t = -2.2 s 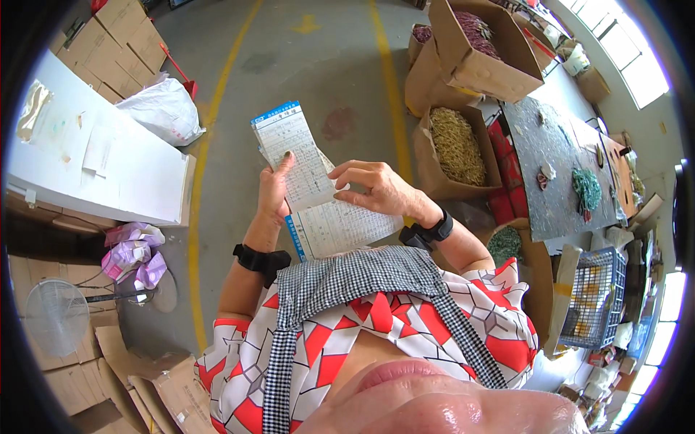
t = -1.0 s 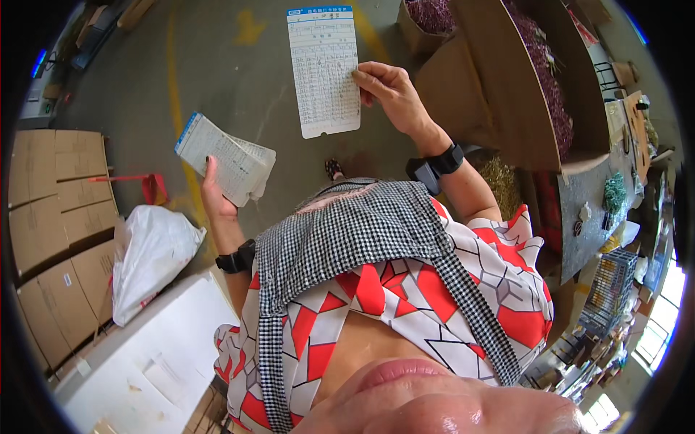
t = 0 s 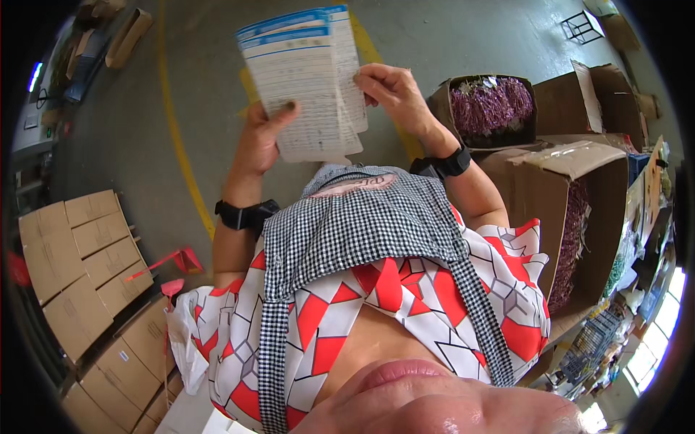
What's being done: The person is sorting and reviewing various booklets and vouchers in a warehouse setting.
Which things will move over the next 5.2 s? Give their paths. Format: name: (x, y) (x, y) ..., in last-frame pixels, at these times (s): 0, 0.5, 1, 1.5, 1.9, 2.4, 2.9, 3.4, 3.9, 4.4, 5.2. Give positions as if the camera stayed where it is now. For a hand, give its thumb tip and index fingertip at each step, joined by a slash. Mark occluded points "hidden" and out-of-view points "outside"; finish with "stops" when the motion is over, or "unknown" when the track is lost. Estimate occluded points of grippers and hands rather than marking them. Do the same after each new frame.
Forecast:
stack of blue and orange time cards: (299, 89) (317, 91) (318, 79) (329, 76) (322, 75) (318, 77) (314, 84) (312, 80) stops
left hand: (292, 105)/(303, 92) (314, 103)/(321, 96) (314, 96)/(319, 85) (329, 100)/(329, 90) (321, 97)/(325, 86) (314, 105)/(316, 95) stops
right hand: (358, 82)/(352, 82) (362, 53)/(363, 31) (364, 94)/(363, 85) (363, 80)/(362, 30) (364, 78)/(368, 50) (358, 79)/(367, 43) (351, 85)/(362, 61) (351, 107)/(359, 94) (350, 117)/(360, 98) (353, 109)/(365, 87) (354, 116)/(368, 99)

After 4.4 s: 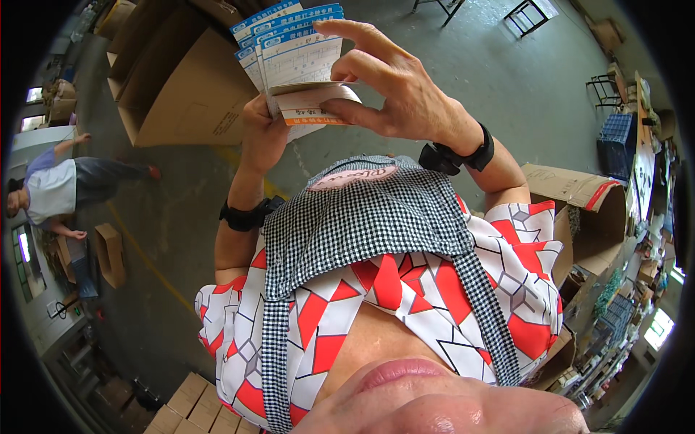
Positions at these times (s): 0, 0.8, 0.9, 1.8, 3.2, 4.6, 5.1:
stack of blue and orange time cards: (298, 71) (295, 73) (295, 72) (301, 77) (312, 95) (298, 130) (288, 102)
left hand: (297, 107)/(300, 96) (294, 106)/(298, 96) (295, 102)/(299, 92) (299, 108)/(304, 97) (298, 102)/(313, 91) (292, 173)/(301, 140) (280, 155)/(285, 122)
right hand: (331, 104)/(341, 80) (336, 111)/(346, 92) (335, 113)/(345, 94) (338, 113)/(345, 86) (341, 123)/(318, 74) (332, 116)/(315, 48) (329, 117)/(299, 95)

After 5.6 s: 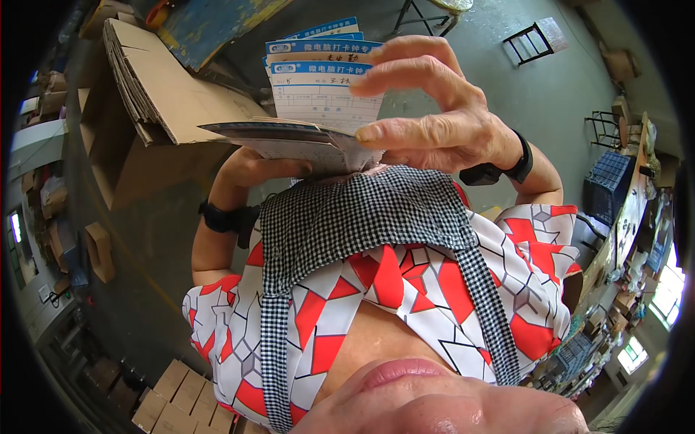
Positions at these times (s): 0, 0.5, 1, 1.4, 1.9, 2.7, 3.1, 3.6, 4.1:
stack of blue and orange time cards: (320, 114) (302, 68) (301, 53) (307, 54) (301, 47) stops
left hand: (297, 178)/(309, 138) (285, 142)/(295, 104) (284, 129)/(293, 89) (288, 133)/(296, 93) (284, 125)/(293, 82) (281, 119)/(292, 77) (281, 130)/(290, 89) (283, 133)/(291, 88) (280, 120)/(287, 66)
right hand: (390, 162)/(368, 144) (371, 104)/(338, 71) (374, 81)/(334, 30) (374, 75)/outside (372, 49)/(390, 24) (358, 34)/outside (366, 58)/(361, 24) (372, 50)/(361, 19) (370, 50)/(365, 22)

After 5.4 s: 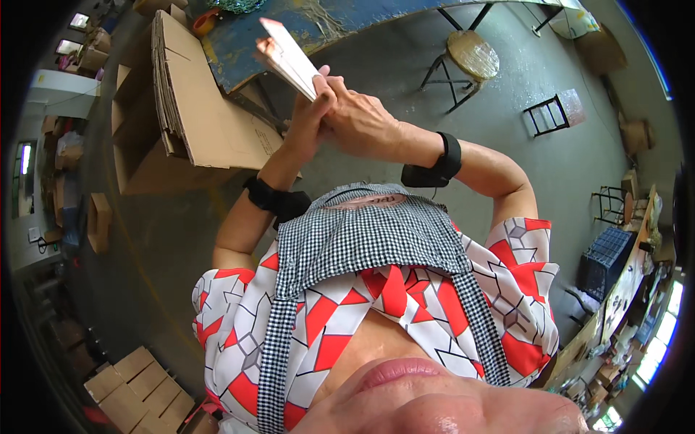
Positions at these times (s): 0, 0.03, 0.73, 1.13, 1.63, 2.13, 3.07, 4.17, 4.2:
stack of blue and orange time cards: (295, 67) (295, 66) (317, 125) (322, 129) (325, 130) (327, 130) (333, 133) (340, 137) (340, 136)
left hand: (319, 89)/(330, 73) (314, 86)/(331, 71) (275, 117)/(348, 105) (294, 153)/(358, 117) (298, 164)/(361, 132) (300, 169)/(364, 130) (308, 176)/(367, 135) (329, 172)/(376, 142) (328, 171)/(375, 140)
right hand: (330, 119)/(322, 85) (328, 122)/(322, 84) (361, 82)/(354, 64) (373, 124)/(364, 108) (361, 128)/(355, 68) (362, 128)/(360, 71) (380, 93)/(375, 79) (388, 118)/(395, 108) (390, 121)/(397, 111)

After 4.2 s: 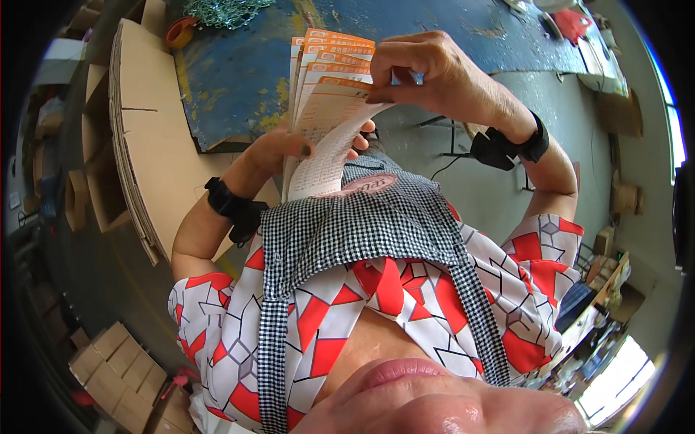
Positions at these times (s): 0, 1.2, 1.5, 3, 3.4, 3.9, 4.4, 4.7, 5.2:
stack of blue and orange time cards: (324, 114) (322, 73) (315, 75) (279, 335) (259, 278) (262, 244) (253, 236) (244, 219) (313, 294)
single time card: hidden hidden hidden (290, 336) (278, 299) (306, 246) (301, 247) (314, 227) (364, 295)
left hand: (312, 154)/(363, 116) (328, 105)/(344, 75) (323, 103)/(340, 71) (257, 354)/(308, 298) (230, 289)/(266, 241) (268, 249)/(291, 214) (267, 245)/(283, 216) (258, 239)/(277, 198) (317, 305)/(328, 272)
right hand: (380, 96)/(389, 85) outside outside (303, 331)/(298, 319) (299, 291)/(289, 265) (353, 218)/(339, 197) (345, 237)/(341, 194) (339, 250)/(334, 223) (387, 297)/(384, 288)

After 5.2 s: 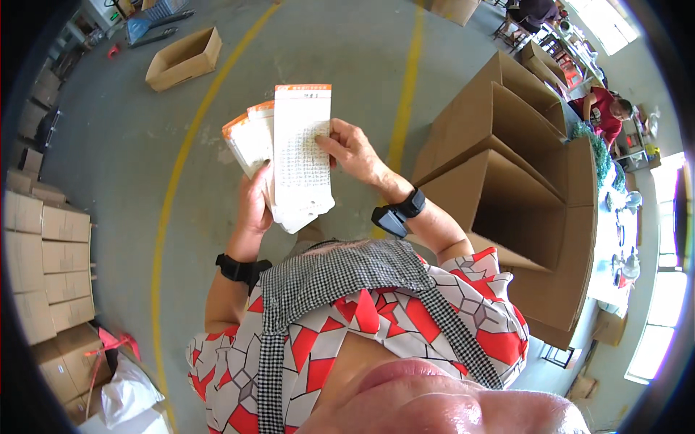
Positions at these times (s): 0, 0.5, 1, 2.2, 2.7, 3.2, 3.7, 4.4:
stack of blue and orange time cards: (265, 165) (282, 148) (266, 145) (216, 130) (239, 119) (205, 90) (181, 82) (278, 28)
single time card: (302, 148) (320, 132) (303, 132) (342, 63) (368, 59) (311, 59) (243, 70) outside
left hand: (267, 165)/(276, 150) (289, 153)/(293, 135) (273, 149)/(272, 129) (203, 137)/(207, 126) (225, 125)/(228, 115) (192, 96)/(201, 84) (171, 89)/(179, 78) (273, 34)/(277, 34)
right hand: (318, 141)/(317, 143) (338, 124)/(338, 126) (334, 148)/(334, 151) (349, 80)/(321, 96) (383, 80)/(350, 96) (327, 75)/(321, 71) (267, 68)/(259, 67) (317, 24)/(322, 18)

